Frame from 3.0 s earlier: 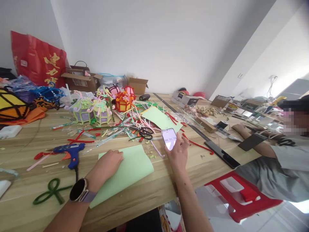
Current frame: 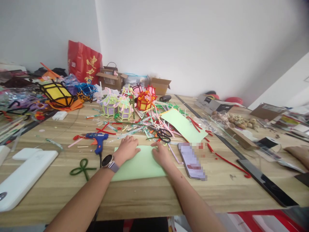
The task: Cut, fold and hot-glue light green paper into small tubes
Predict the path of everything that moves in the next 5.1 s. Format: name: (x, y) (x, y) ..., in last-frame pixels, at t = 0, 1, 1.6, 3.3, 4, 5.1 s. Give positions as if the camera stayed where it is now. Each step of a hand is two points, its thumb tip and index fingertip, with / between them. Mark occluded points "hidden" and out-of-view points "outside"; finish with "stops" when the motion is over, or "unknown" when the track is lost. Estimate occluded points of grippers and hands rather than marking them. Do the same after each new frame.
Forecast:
light green paper sheet: (140, 164) (128, 127) (123, 127) (134, 168) (136, 165) (142, 163)
left hand: (139, 149)/(137, 147) (121, 123)/(121, 122) (117, 124)/(118, 122) (135, 150)/(124, 150) (135, 149)/(133, 147) (148, 163)/(139, 153)
right hand: (156, 150)/(151, 146) (159, 154)/(154, 156) (143, 153)/(143, 143) (148, 147)/(148, 142) (152, 147)/(155, 149) (153, 147)/(152, 149)

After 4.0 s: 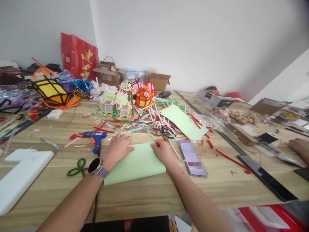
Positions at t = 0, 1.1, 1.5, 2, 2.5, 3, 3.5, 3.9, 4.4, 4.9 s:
light green paper sheet: (136, 164) (141, 161) (142, 161) (141, 161) (140, 162) stops
left hand: (134, 147)/(132, 145) (148, 162)/(138, 151) (142, 158)/(133, 149) (140, 160)/(133, 150) (140, 160)/(133, 153) (139, 159)/(133, 154) (140, 160)/(135, 149) (139, 161)/(135, 148) (131, 155)/(133, 149) (133, 156)/(131, 147)
right hand: (152, 145)/(155, 147) (153, 144)/(152, 147) (153, 145)/(152, 147) (154, 145)/(153, 141) (156, 145)/(155, 141) (157, 146)/(155, 142) (157, 146)/(153, 146) (156, 145)/(152, 146) (141, 152)/(136, 150) (142, 181)/(137, 174)

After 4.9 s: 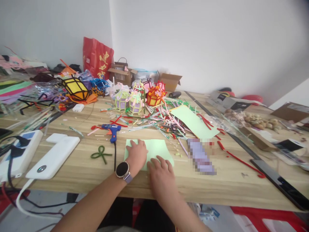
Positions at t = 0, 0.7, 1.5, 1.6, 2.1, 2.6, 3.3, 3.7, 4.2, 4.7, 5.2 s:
left hand: (144, 149)/(142, 141) (151, 153)/(143, 141) (150, 152)/(143, 141) (150, 152)/(143, 141) (151, 153)/(143, 142) (149, 166)/(143, 148) (125, 168)/(123, 150) (115, 166)/(119, 151) (156, 179)/(148, 157) (154, 182)/(145, 158) (152, 180)/(147, 157)
right hand: (153, 171)/(147, 165) (167, 178)/(163, 172) (156, 153)/(156, 155) (156, 153)/(156, 154) (158, 148)/(158, 149) (158, 147)/(158, 149) (157, 148)/(158, 149) (158, 147)/(158, 149) (158, 147)/(158, 149) (151, 143)/(150, 140) (152, 141)/(150, 140)

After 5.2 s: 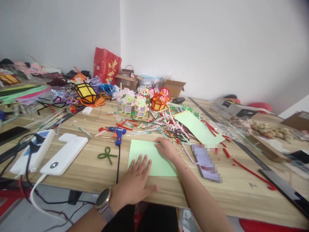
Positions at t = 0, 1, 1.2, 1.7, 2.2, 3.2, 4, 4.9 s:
light green paper sheet: (152, 159) (145, 144) (145, 144) (150, 151) (147, 150) (150, 125) (150, 129) (149, 132)
black scissors: (179, 135) (179, 135) (179, 135) (179, 135) (179, 134) (174, 125) (171, 140) (173, 137)
left hand: (156, 184)/(150, 161) (138, 129)/(138, 133) (137, 131)/(138, 134) (140, 136)/(142, 140) (135, 136)/(139, 138) (138, 128)/(139, 128) (142, 131)/(140, 129) (141, 132)/(140, 129)
right hand: (156, 144)/(154, 144) (174, 135)/(171, 136) (180, 136)/(177, 137) (168, 139)/(164, 140) (180, 137)/(177, 136) (175, 127)/(174, 119) (163, 138)/(168, 136) (173, 141)/(173, 133)

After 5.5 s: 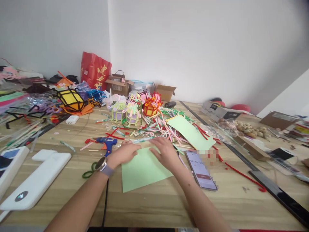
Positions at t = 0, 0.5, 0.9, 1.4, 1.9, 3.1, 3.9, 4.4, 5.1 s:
light green paper sheet: (145, 168) (144, 161) (146, 161) (149, 157) (154, 161) (143, 139) (137, 139) (134, 147) (131, 151)
left hand: (135, 154)/(138, 152) (132, 165)/(134, 146) (131, 174)/(134, 153) (136, 172)/(136, 149) (129, 149)/(141, 143) (124, 133)/(133, 139) (134, 145)/(134, 141) (136, 148)/(135, 144) (123, 145)/(130, 129)
right hand: (155, 145)/(152, 140) (150, 147)/(145, 144) (149, 147)/(144, 145) (162, 144)/(160, 146) (161, 145)/(160, 148) (164, 146)/(160, 136) (141, 153)/(141, 151) (144, 158)/(141, 156) (146, 161)/(144, 159)

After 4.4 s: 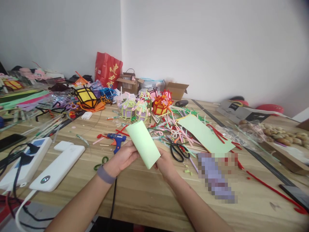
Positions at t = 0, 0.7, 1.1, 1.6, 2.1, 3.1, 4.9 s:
light green paper sheet: (143, 144) (140, 148) (140, 148) (140, 148) (148, 141) (151, 148) (148, 146)
left hand: (145, 146)/(144, 142) (132, 142)/(139, 126) (132, 139)/(139, 126) (132, 138)/(138, 127) (135, 134)/(135, 130) (136, 137)/(136, 137) unknown
right hand: (152, 157)/(149, 155) (155, 160)/(153, 158) (155, 162)/(152, 160) (155, 162)/(149, 158) (163, 151)/(157, 140) (169, 140)/(171, 143) (166, 140)/(168, 140)

